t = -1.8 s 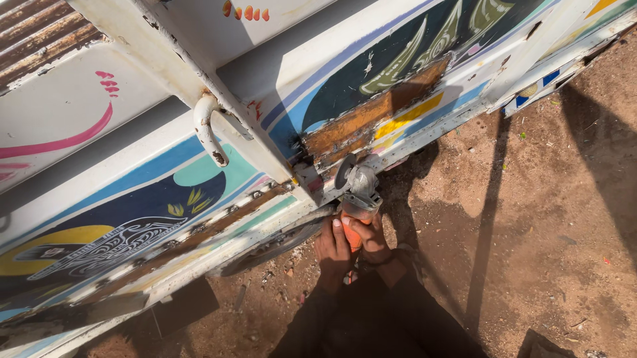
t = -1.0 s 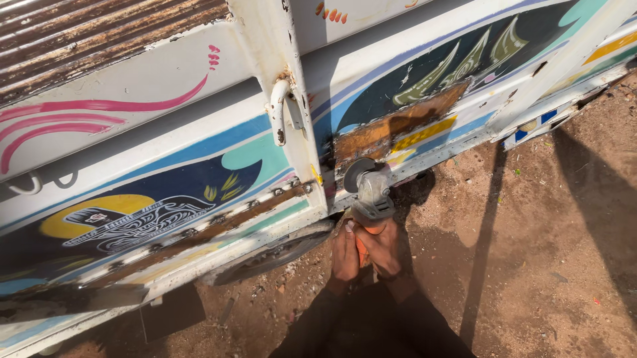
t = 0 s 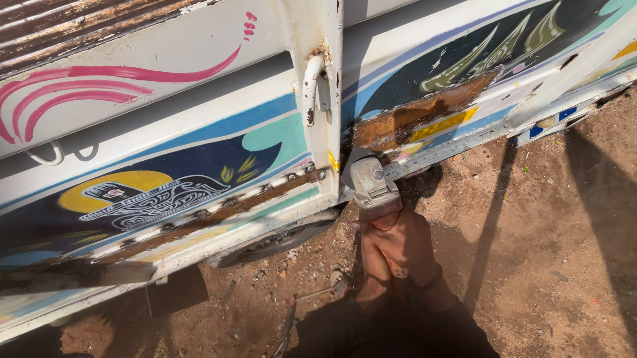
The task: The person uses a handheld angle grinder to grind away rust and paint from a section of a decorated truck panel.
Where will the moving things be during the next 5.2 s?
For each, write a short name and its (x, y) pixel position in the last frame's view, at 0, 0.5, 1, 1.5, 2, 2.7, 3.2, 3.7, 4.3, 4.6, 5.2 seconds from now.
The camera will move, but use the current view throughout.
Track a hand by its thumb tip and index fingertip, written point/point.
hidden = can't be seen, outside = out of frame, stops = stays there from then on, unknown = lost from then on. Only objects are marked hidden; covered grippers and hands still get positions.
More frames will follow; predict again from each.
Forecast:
orange and grey angle grinder: (379, 207) (378, 206) (375, 202) (377, 198) (381, 192) (376, 199) (377, 197) (419, 205) (437, 243) (414, 245) (392, 216)
left hand: (359, 224)/(382, 207) (361, 222)/(376, 209) (357, 217)/(377, 203) (371, 207)/(377, 193) (391, 203)/(384, 186) (381, 206)/(385, 193) (363, 202)/(395, 194) (395, 217)/(403, 226) outside outside (382, 252)/(395, 240)
right hand: (356, 229)/(381, 210) (356, 223)/(363, 212) (354, 219)/(374, 195) (355, 213)/(378, 185) (353, 205)/(381, 177) (357, 211)/(382, 187) (356, 213)/(385, 190) (395, 221)/(414, 205) (422, 248)/(430, 235) (395, 256)/(401, 237) (368, 234)/(375, 217)

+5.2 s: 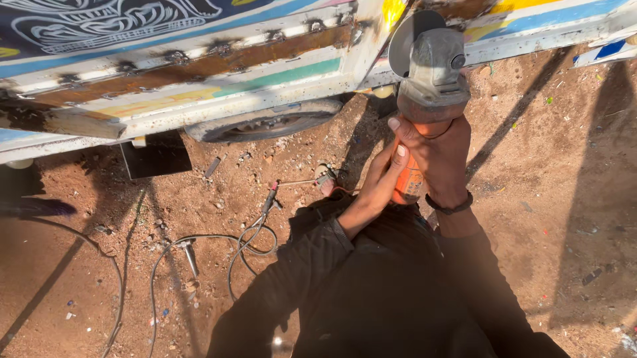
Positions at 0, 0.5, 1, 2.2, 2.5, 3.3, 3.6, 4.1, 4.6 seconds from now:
orange and grey angle grinder: (428, 111) (422, 97) (421, 97) (419, 94) (422, 86) (486, 48) (579, 20) (595, 29) (599, 22)
left hand: (400, 153)/(414, 143) (391, 136)/(412, 144) (391, 138)/(418, 146) (386, 142)/(390, 123) (401, 135)/(400, 114) (440, 89)/(437, 83) (514, 66)/(494, 69) (555, 84)/(520, 71) (570, 92)/(509, 82)
right hand: (395, 127)/(408, 108) (386, 116)/(406, 97) (387, 115)/(402, 103) (390, 110)/(401, 90) (387, 105)/(409, 83) (462, 58)/(498, 28) (562, 28)/(585, 1) (567, 51)/(584, 17) (589, 46)/(567, 48)

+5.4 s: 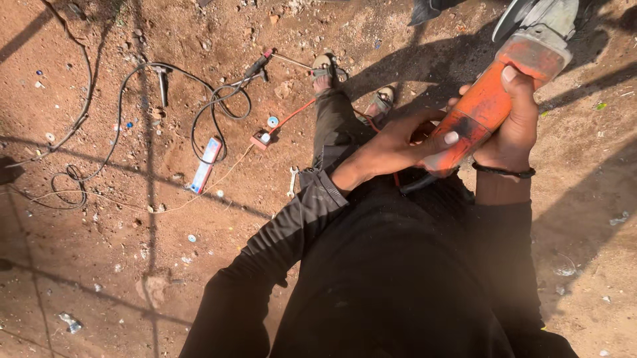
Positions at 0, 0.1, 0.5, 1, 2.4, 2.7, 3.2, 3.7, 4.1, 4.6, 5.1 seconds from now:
orange and grey angle grinder: (508, 80) (504, 61) (450, 45) (411, 18) outside outside outside outside outside outside outside
left hand: (450, 143)/(448, 117) (452, 117)/(446, 108) (425, 106)/(430, 83) (374, 38)/(385, 56) outside/(376, 2) outside outside outside (378, 13)/outside (381, 19)/outside (378, 26)/outside
right hand: (515, 73)/(495, 67) (480, 68)/(477, 62) (422, 71)/(428, 53) (380, 31)/(382, 17) outside outside outside outside outside outside outside

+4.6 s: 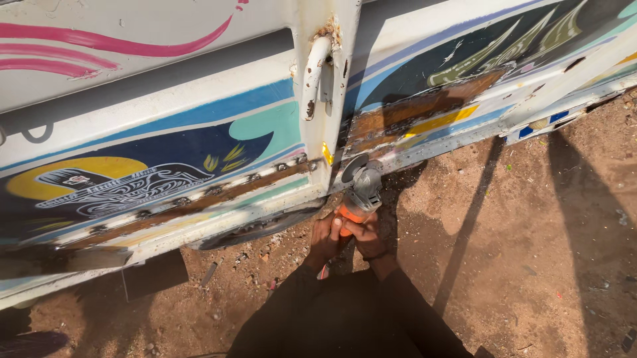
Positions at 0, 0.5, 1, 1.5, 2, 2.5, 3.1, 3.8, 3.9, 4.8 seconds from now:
orange and grey angle grinder: (358, 203) (363, 202) (351, 208) (367, 198) (368, 197) (375, 195) (371, 197) (382, 197) stops
left hand: (357, 228)/(343, 215) (357, 232)/(341, 214) (330, 223)/(346, 233) (351, 216)/(361, 225) (360, 226)/(354, 211) (364, 222)/(360, 213) (350, 213)/(355, 222) (353, 205)/(364, 225) stops
right hand: (348, 219)/(349, 208) (348, 219)/(353, 204) (337, 228)/(339, 218) (357, 219)/(356, 204) (356, 218)/(357, 205) (364, 216)/(360, 202) (360, 215)/(360, 205) (367, 210)/(374, 196) stops

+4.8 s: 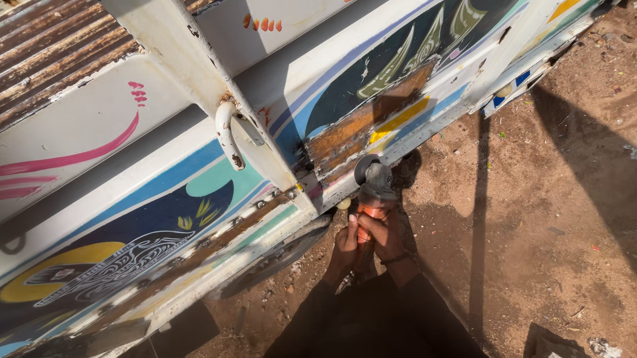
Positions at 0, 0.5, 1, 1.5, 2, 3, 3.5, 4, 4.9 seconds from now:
orange and grey angle grinder: (374, 201) (371, 202) (373, 201) (374, 205) (372, 204) (375, 201) (370, 203) (360, 211) (367, 205)
left hand: (349, 219)/(366, 236) (352, 223)/(369, 237) (359, 225)/(370, 235) (357, 229)/(375, 246) (353, 228)/(370, 245) (355, 225)/(375, 241) (353, 226)/(369, 244) (348, 234)/(361, 245) (364, 235)/(354, 231)
right hand: (362, 219)/(367, 202) (364, 225)/(363, 215) (370, 223)/(363, 217) (370, 229)/(365, 223) (366, 228)/(365, 217) (369, 222)/(367, 214) (367, 222)/(366, 212) (357, 230)/(351, 220) (364, 226)/(356, 218)

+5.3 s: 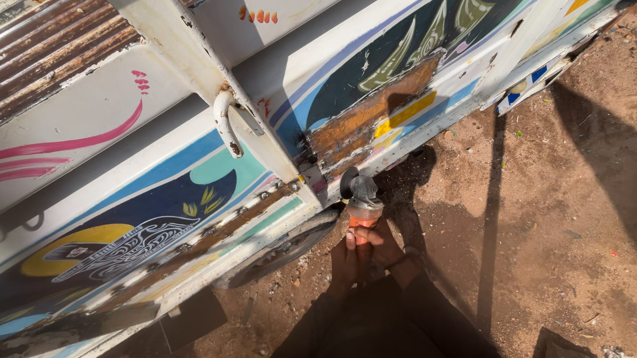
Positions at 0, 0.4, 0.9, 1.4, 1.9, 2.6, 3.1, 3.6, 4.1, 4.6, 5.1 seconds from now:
orange and grey angle grinder: (363, 209) (362, 209) (361, 209) (360, 209) (359, 213) (356, 214) (356, 214) (353, 220) (352, 221) (352, 218) (356, 215)
left hand: (349, 232)/(364, 241) (349, 234)/(362, 239) (346, 232)/(354, 242) (356, 237)/(351, 234) (342, 240)/(358, 248) (341, 243)/(358, 258) (340, 241)/(357, 240) (342, 242)/(361, 228) (339, 244)/(356, 232) (341, 237)/(355, 228) (347, 237)/(361, 229)
right hand: (359, 228)/(356, 217) (356, 230)/(352, 218) (355, 229)/(350, 219) (351, 226)/(345, 221) (352, 234)/(347, 225) (346, 238)/(344, 231) (346, 239)/(350, 227) (344, 241)/(352, 228) (340, 240)/(346, 228) (340, 237)/(344, 226) (346, 236)/(354, 222)

